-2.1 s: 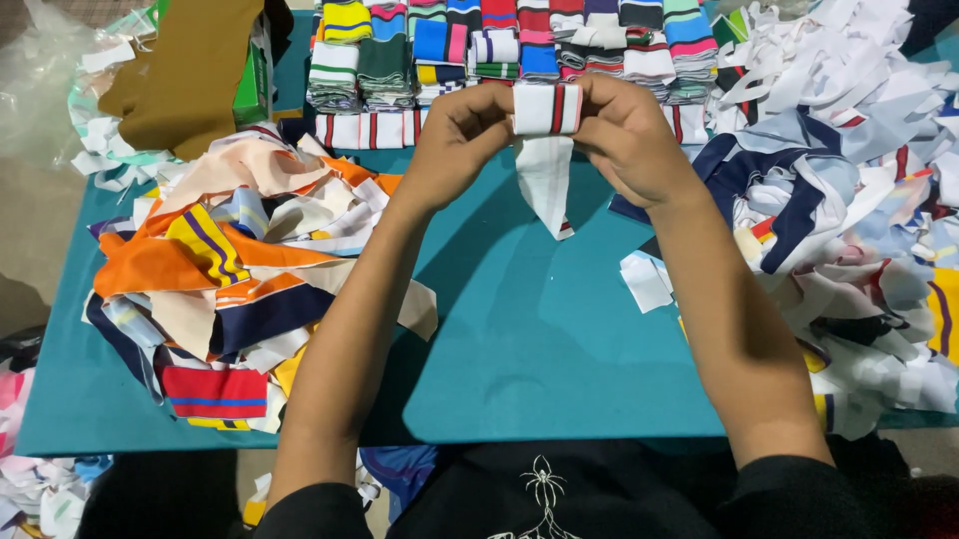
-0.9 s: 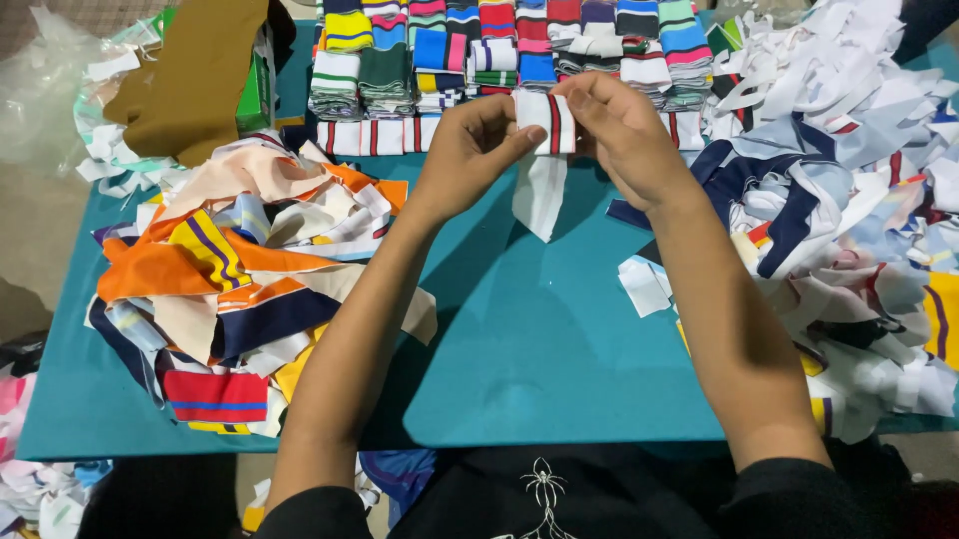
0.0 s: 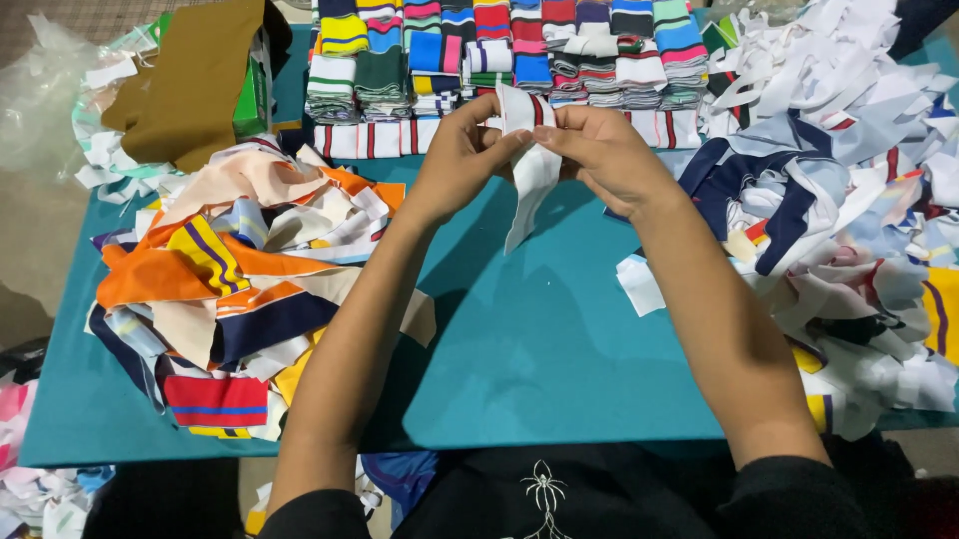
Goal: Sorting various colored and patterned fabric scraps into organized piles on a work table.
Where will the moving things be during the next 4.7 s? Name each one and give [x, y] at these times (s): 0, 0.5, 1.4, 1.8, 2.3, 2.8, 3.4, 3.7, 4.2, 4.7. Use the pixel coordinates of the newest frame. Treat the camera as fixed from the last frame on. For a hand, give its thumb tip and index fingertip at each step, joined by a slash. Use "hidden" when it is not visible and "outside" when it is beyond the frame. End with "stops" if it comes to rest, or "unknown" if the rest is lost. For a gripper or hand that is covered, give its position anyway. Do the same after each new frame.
left hand: [528, 133]/[535, 115] [527, 125]/[531, 111] [534, 137]/[535, 117] [517, 120]/[529, 135] [527, 125]/[528, 108] [529, 131]/[505, 142] [521, 142]/[520, 128] [503, 144]/[517, 137] [521, 131]/[515, 123] [525, 137]/[519, 158]
right hand: [535, 132]/[523, 133] [542, 115]/[554, 141] [541, 124]/[527, 100] [570, 118]/[537, 118] [545, 110]/[513, 97] [542, 111]/[526, 106] [533, 139]/[518, 106] [550, 144]/[537, 128] [536, 131]/[523, 121] [533, 133]/[520, 119]

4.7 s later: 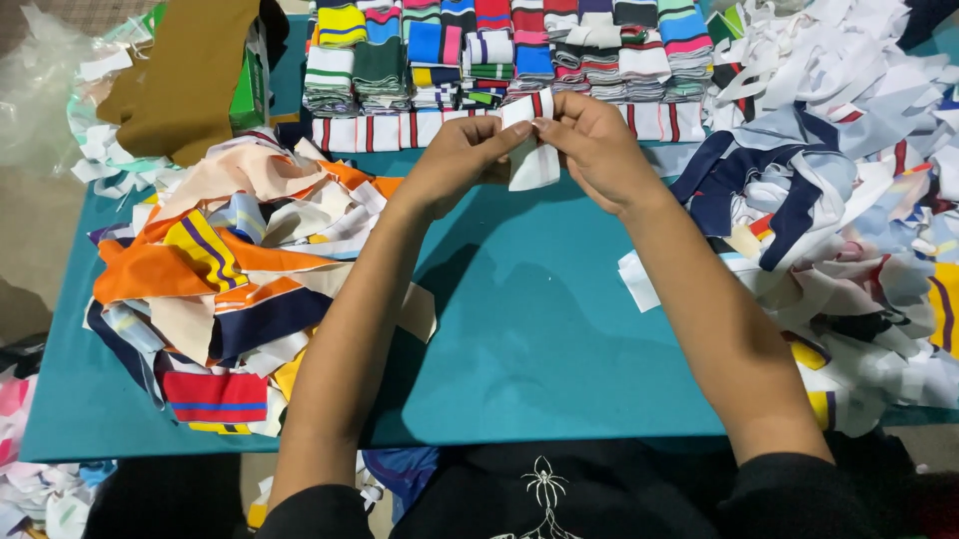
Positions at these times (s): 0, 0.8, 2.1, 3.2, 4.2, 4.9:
white fabric strip with red stripe: [532, 138] [536, 151] [514, 150] [508, 174] [702, 111] [684, 116]
left hand: [525, 128]/[520, 150] [499, 127]/[533, 129] [504, 139]/[507, 130] [506, 159]/[511, 150] stops
right hand: [534, 124]/[521, 110] [565, 92]/[536, 116] [521, 152]/[519, 143] [521, 165]/[519, 158] [704, 111]/[702, 114] [694, 97]/[705, 104]

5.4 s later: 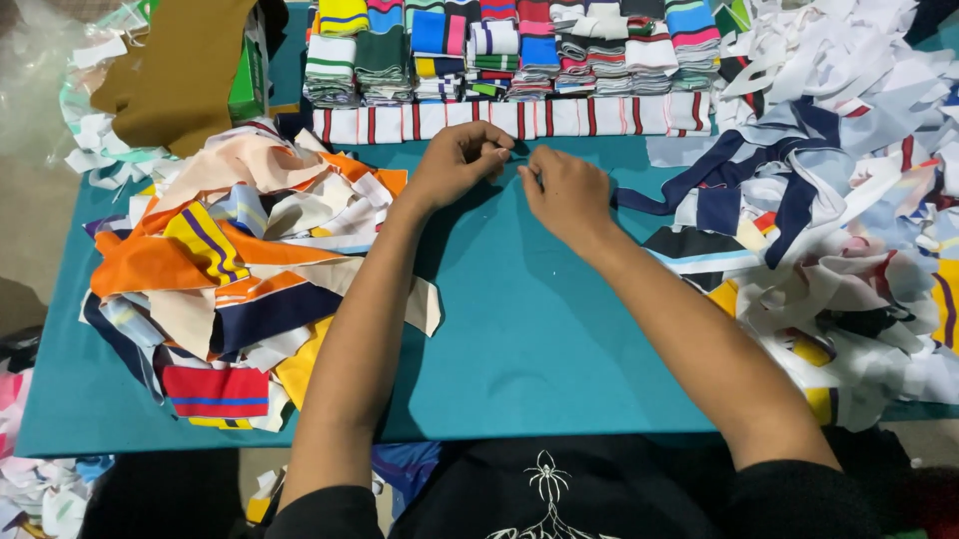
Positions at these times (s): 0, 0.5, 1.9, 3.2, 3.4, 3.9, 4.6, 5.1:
white fabric strip with red stripe: [354, 217] [354, 217] [478, 205] [611, 239] [580, 248] [565, 267] [562, 278] [562, 276]
left hand: [509, 155]/[515, 146] [518, 165]/[519, 159] [512, 185]/[510, 188] [539, 255]/[540, 219] [571, 185]/[571, 141] [541, 154]/[547, 138] [536, 185]/[559, 141] [542, 176]/[564, 145]
right hand: [529, 167]/[539, 179] [520, 177]/[528, 177] [497, 201]/[502, 202] [638, 75]/[631, 78] [584, 124]/[556, 122] [566, 217]/[552, 226] [569, 171]/[568, 145] [583, 156]/[578, 139]

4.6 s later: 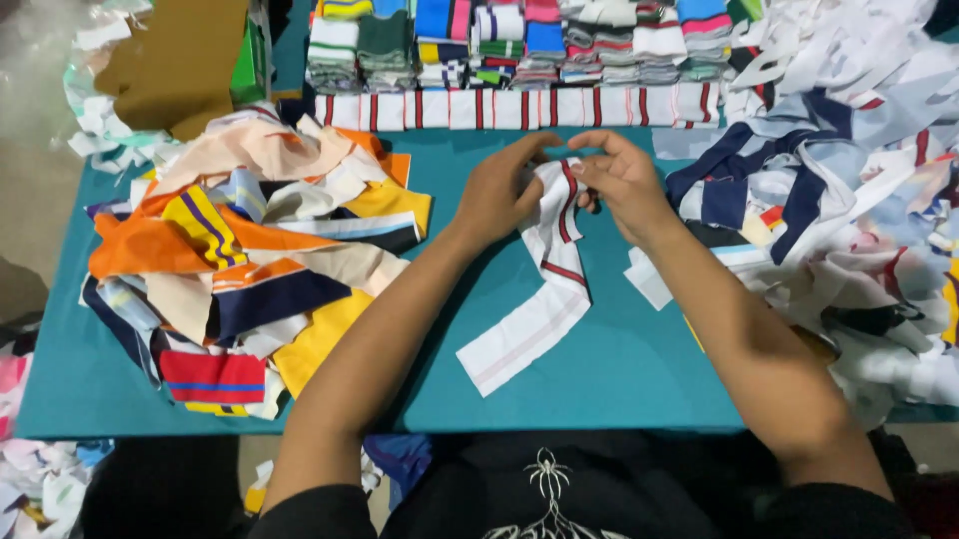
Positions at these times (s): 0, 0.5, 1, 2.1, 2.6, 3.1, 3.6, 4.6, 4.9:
left hand: [537, 181]/[561, 138] [542, 172]/[565, 142] [550, 156]/[551, 156] [554, 153]/[553, 162] [553, 160]/[552, 161] [559, 154]/[553, 170] [554, 155]/[553, 165] [556, 167]/[553, 163] [557, 171]/[554, 164]
right hand: [571, 168]/[571, 142] [585, 153]/[581, 136] [587, 143]/[574, 142] [565, 170]/[560, 169] [570, 161]/[559, 170] [569, 159]/[558, 174] [563, 165]/[554, 169] stops

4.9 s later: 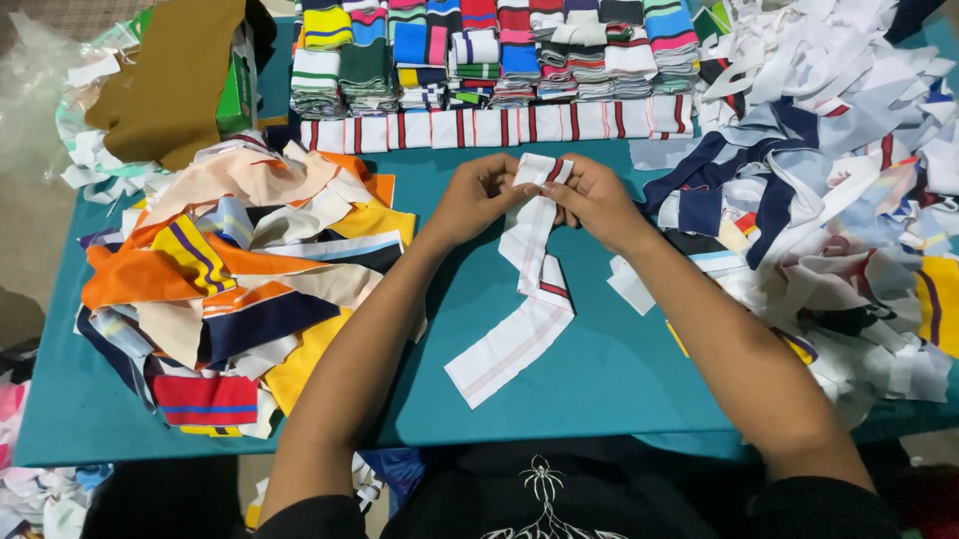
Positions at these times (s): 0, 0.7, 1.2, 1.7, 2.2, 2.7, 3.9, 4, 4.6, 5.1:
left hand: [539, 187]/[536, 180] [519, 185]/[535, 181] [532, 195]/[537, 178] [531, 174]/[532, 178] [534, 178]/[533, 174] [529, 176]/[525, 174] [533, 183]/[535, 150] [534, 188]/[537, 154] [535, 174]/[531, 175] [539, 184]/[532, 179]
right hand: [545, 187]/[539, 182] [550, 189]/[542, 180] [560, 176]/[545, 166] [546, 182]/[539, 176] [545, 176]/[537, 174] [536, 182]/[532, 184] [550, 175]/[543, 162] [544, 177]/[541, 170] stops

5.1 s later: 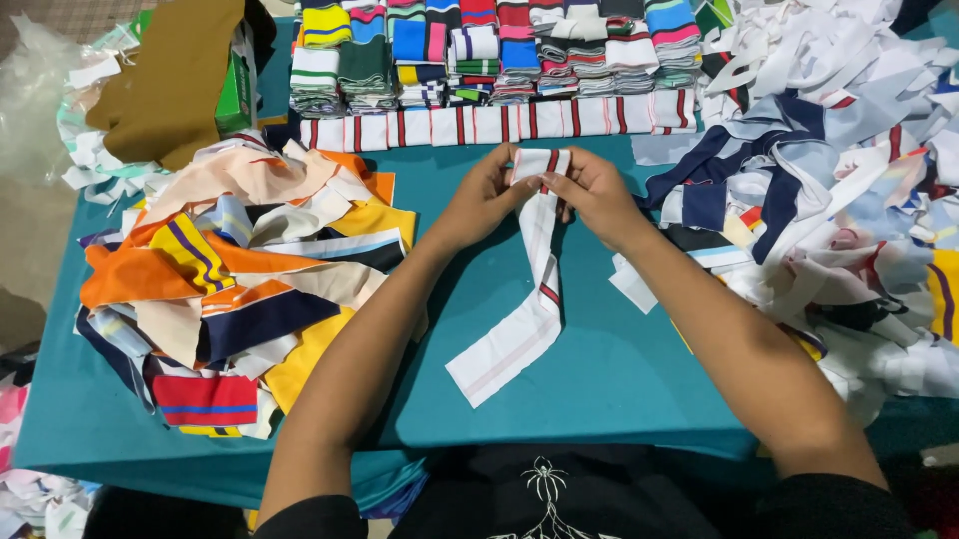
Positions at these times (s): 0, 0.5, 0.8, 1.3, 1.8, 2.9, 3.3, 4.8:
white fabric strip with red stripe: [544, 269] [544, 262] [537, 266] [522, 243] [499, 238] [501, 245] [503, 242] [515, 247]
left hand: [539, 181]/[533, 176] [525, 173]/[529, 169] [517, 168]/[528, 171] [495, 147]/[493, 132] [490, 148]/[494, 132] [540, 174]/[529, 173] [533, 185]/[528, 173] [529, 171]/[527, 173]
right hand: [544, 173]/[540, 172] [547, 172]/[544, 166] [557, 171]/[539, 170] [510, 214]/[504, 204] [503, 232]/[525, 246] [544, 168]/[542, 170] [541, 176]/[536, 168] [540, 181]/[536, 178]

